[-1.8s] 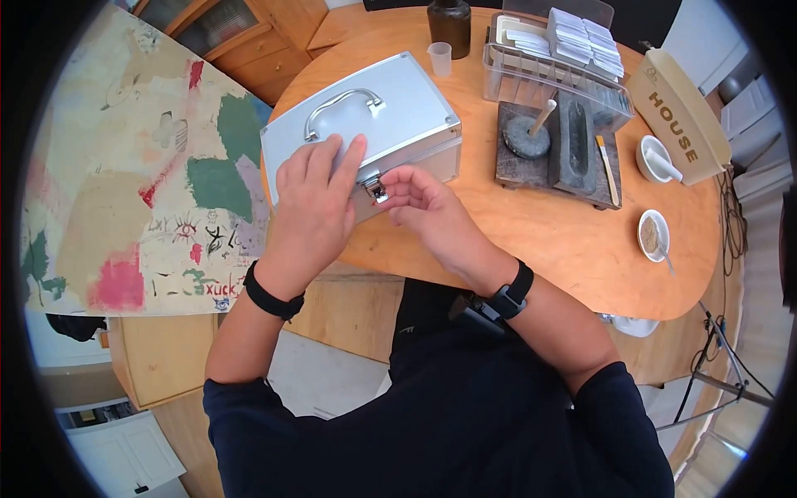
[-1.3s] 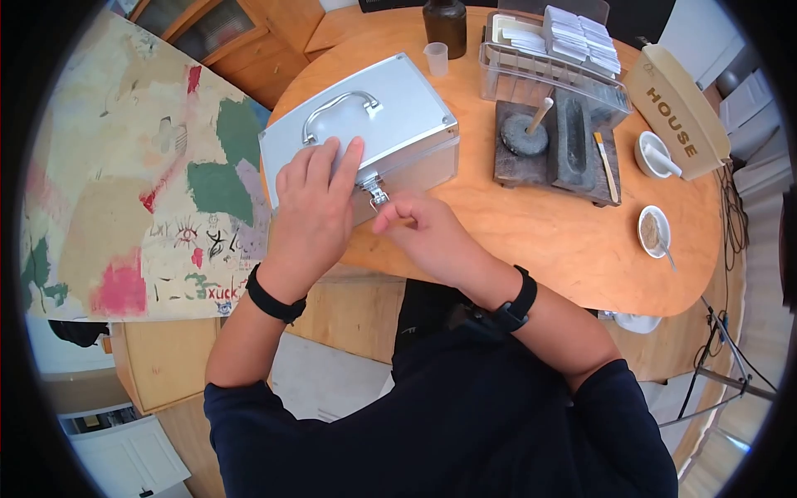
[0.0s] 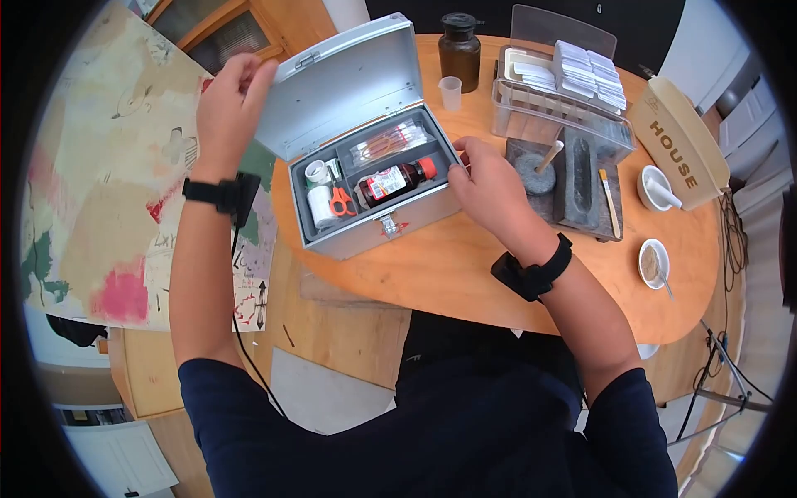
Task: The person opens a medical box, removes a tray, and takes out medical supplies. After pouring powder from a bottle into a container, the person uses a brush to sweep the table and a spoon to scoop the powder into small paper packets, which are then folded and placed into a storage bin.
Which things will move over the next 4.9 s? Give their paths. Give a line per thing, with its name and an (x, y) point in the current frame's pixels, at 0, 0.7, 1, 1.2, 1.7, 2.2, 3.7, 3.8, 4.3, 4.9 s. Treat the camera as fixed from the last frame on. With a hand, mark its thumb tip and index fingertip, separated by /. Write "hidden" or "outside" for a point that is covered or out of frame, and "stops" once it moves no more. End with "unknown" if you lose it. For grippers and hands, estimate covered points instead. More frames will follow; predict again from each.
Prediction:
silver metal first-aid box: (367, 168) (365, 169) (366, 165) (355, 174) (350, 129) (354, 122) stops
gray compartment tray: (371, 174) (370, 173) (397, 158) (410, 139) (493, 247) (520, 296) (526, 278) stops
brown medicine bottle with red cap: (394, 182) (395, 175) (413, 167) (431, 147) (518, 271) (530, 319) (534, 299) stops
orange-handled scissors: (340, 199) (345, 197) (365, 191) (365, 165) (454, 263) (484, 304) (495, 275) stops
white gauze roll: (321, 205) (328, 204) (353, 198) (346, 172) (429, 260) (467, 297) (479, 265) stops
white tape roll: (316, 172) (321, 171) (342, 169) (335, 134) (423, 214) (472, 257) (488, 229) stops
small green and white packet: (333, 169) (336, 167) (358, 163) (359, 129) (446, 216) (489, 264) (503, 239) stops
pack of reddish iodine swabs: (387, 143) (389, 134) (410, 126) (428, 103) (521, 216) (546, 277) (553, 265) stops
left hand: (273, 68)/(256, 63) (275, 132)/(288, 124) (276, 135)/(292, 130) (268, 135)/(284, 135) (272, 118)/(285, 120) (432, 310)/(431, 272) (498, 206)/(498, 179) (498, 205)/(498, 178) (454, 254)/(450, 222) (453, 272)/(454, 249)
right hand: (458, 165)/(463, 152) (446, 149)/(459, 150) (472, 131)/(481, 132) (504, 117)/(509, 125) (579, 256)/(589, 269) (578, 321)/(584, 331) (614, 236)/(613, 236) (613, 236)/(610, 235) (609, 293)/(610, 285) (604, 298)/(609, 290)

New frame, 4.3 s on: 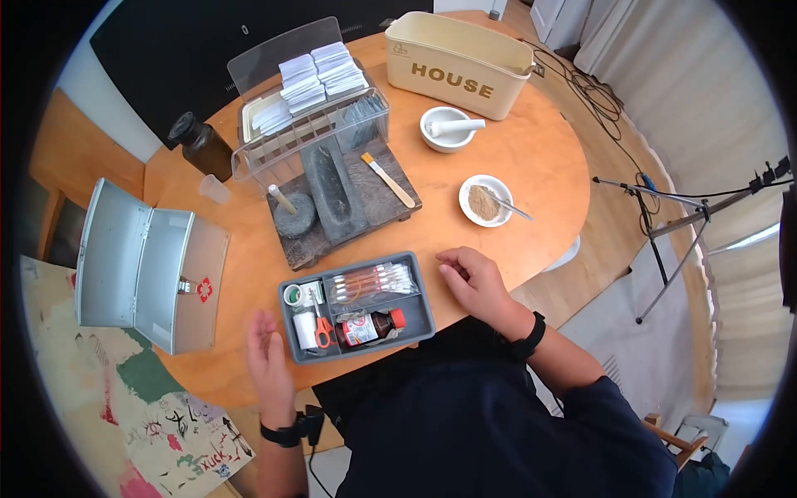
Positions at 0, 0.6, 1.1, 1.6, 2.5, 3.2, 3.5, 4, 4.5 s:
clear plastic divided organizer: (311, 141) (311, 141) (311, 141) (309, 144) (314, 129) (347, 71) (463, 67) (610, 159) (571, 147)
left hand: (279, 335)/(262, 310) (290, 348)/(279, 329) stops
right hand: (443, 269)/(441, 259) (439, 278)/(438, 267) (438, 188)/(437, 176) (377, 95)/(388, 109) (376, 76)/(385, 90) (424, 17)/(431, 34) (567, 47)/(562, 66) (671, 194)/(663, 204) (613, 188)/(603, 196)

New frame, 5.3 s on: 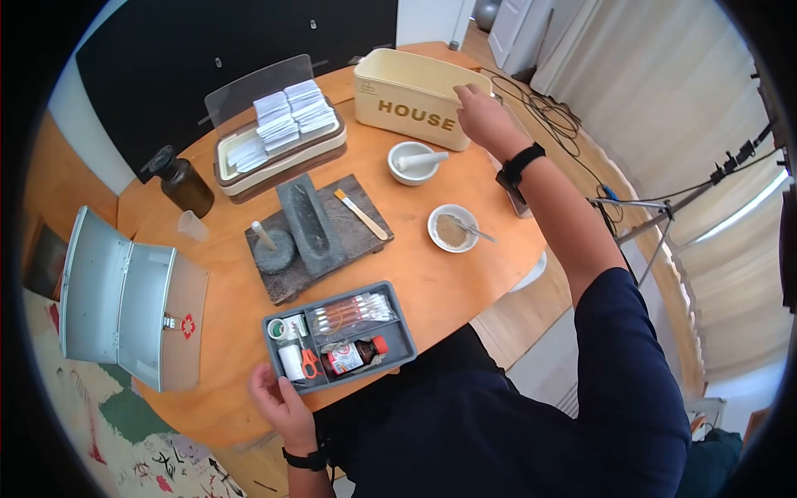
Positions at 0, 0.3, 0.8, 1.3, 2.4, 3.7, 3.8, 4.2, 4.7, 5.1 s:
gray compartment tray: (339, 337) (339, 337) (339, 337) (339, 337) (339, 337) (343, 340) (352, 342) (356, 339) (336, 299) (336, 293)
cream HOUSE storage bin: (420, 100) (414, 94) (404, 87) (418, 91) (415, 109) stops
brown medicine bottle with red cap: (352, 356) (352, 356) (352, 356) (352, 356) (352, 356) (359, 353) (366, 354) (360, 322) (323, 261) hidden
orange-handled scissors: (308, 360) (308, 360) (308, 360) (308, 360) (308, 360) (316, 364) (324, 370) (316, 352) (309, 323) (304, 303)
white gauze roll: (291, 362) (291, 362) (291, 362) (291, 362) (291, 362) (300, 366) (307, 375) hidden hidden hidden
white tape roll: (276, 329) (276, 329) (276, 329) (276, 329) (276, 329) (280, 335) (287, 344) hidden hidden hidden
small green and white packet: (294, 327) (294, 327) (294, 327) (294, 327) (294, 327) (298, 331) (305, 339) hidden hidden hidden
left hand: (281, 382)/(263, 365) (282, 380)/(264, 365) (281, 380)/(265, 365) (284, 379)/(268, 364) (248, 328)/(227, 300) (326, 391)/(286, 349) (336, 398)/(290, 359) (314, 370)/(286, 357) (298, 341)/(276, 325) (298, 342)/(276, 326)
right hand: (461, 106)/(460, 96) (453, 102)/(451, 100) (435, 97)/(434, 97) (429, 103)/(435, 108) (402, 230)/(401, 223) (418, 356)/(393, 300) (420, 353)/(396, 303) (411, 306)/(407, 286) (386, 230)/(397, 258) (388, 263)/(392, 250)

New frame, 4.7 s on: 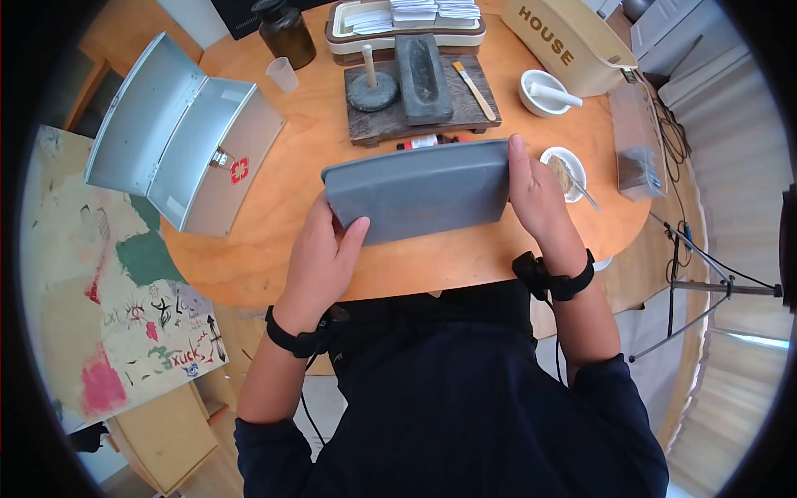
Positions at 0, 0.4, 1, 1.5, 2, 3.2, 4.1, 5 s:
gray compartment tray: (420, 190) (420, 186) (422, 198) (420, 193) (415, 191) (421, 190) (430, 242) (431, 277)
brown medicine bottle with red cap: (427, 142) hidden hidden hidden hidden hidden (439, 155) (439, 155)
orange-handled scissors: (379, 206) (382, 184) (385, 157) stops
left hand: (363, 218)/(343, 193) (359, 221)/(340, 196) (340, 261)/(332, 237) (349, 273)/(341, 253) (348, 255)/(340, 237) (354, 228)/(348, 198) (357, 279)/(332, 242) (312, 286)/(330, 259)
right hand: (513, 137)/(504, 175) (493, 176)/(499, 166) (499, 201)/(501, 177) (491, 206)/(503, 178) (497, 204)/(508, 176) (490, 202)/(493, 181) (493, 256)/(509, 221) (506, 278)/(515, 252)

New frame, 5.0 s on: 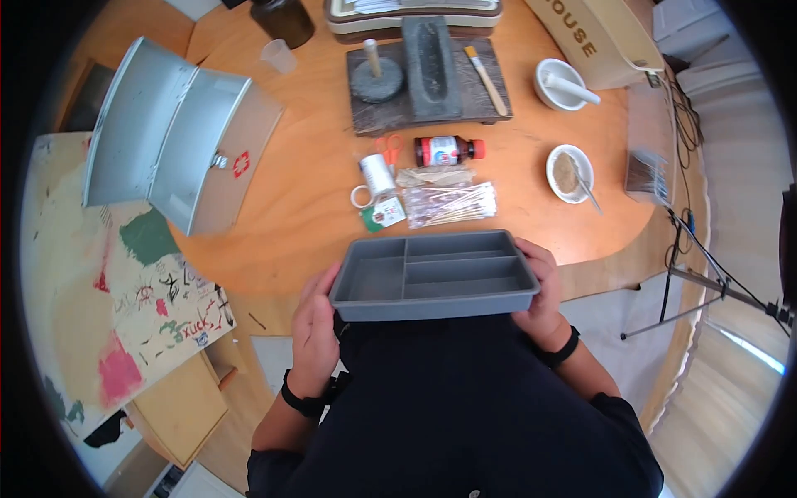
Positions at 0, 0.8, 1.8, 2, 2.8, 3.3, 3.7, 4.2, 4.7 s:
silver metal first-aid box: (193, 143) (193, 143) (194, 180) (195, 196) (195, 196) (195, 196) (195, 196) (190, 210) (194, 207)
gray compartment tray: (433, 275) (410, 266) (434, 248) (357, 215) (209, 195) (217, 195) (211, 202) stops
left hand: (324, 295)/(338, 263) (340, 322)/(324, 275) (220, 266)/(220, 238) (208, 292)/(202, 268) (198, 273)/(182, 257) (202, 257)/(176, 248) (203, 250)/(176, 229) (191, 256)/(173, 239) (174, 259)/(178, 239)
right hand: (503, 281)/(514, 259) (497, 274)/(502, 263) (541, 244)/(542, 233) (465, 179)/(462, 169) (253, 121)/(266, 110) (255, 136)/(253, 107) (221, 141)/(203, 138) (238, 157)/(230, 165) (243, 148)/(235, 148)

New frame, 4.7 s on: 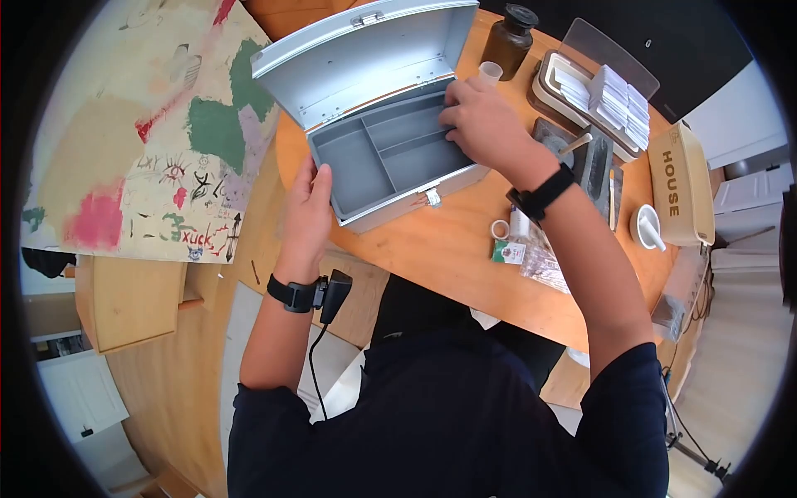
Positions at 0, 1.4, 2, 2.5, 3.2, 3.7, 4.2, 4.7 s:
gray compartment tray: (392, 149) (420, 140) stops
pack of wooden cotton swabs: (544, 268) (544, 268) (540, 271) (540, 290) (346, 159) (409, 136) (418, 92) (430, 109)
left hand: (327, 160)/(323, 146) (334, 208)/(327, 181) (544, 282)/(554, 265) (540, 292)/(558, 275) (356, 186)/(350, 174) (408, 142)/(405, 128) (411, 100)/(411, 88) (453, 145)/(456, 112)
right hand: (453, 127)/(447, 121) (584, 305)/(586, 303) (575, 293)/(592, 273) (568, 307)/(580, 290) (573, 313)/(590, 290) (576, 315)/(589, 294) stops

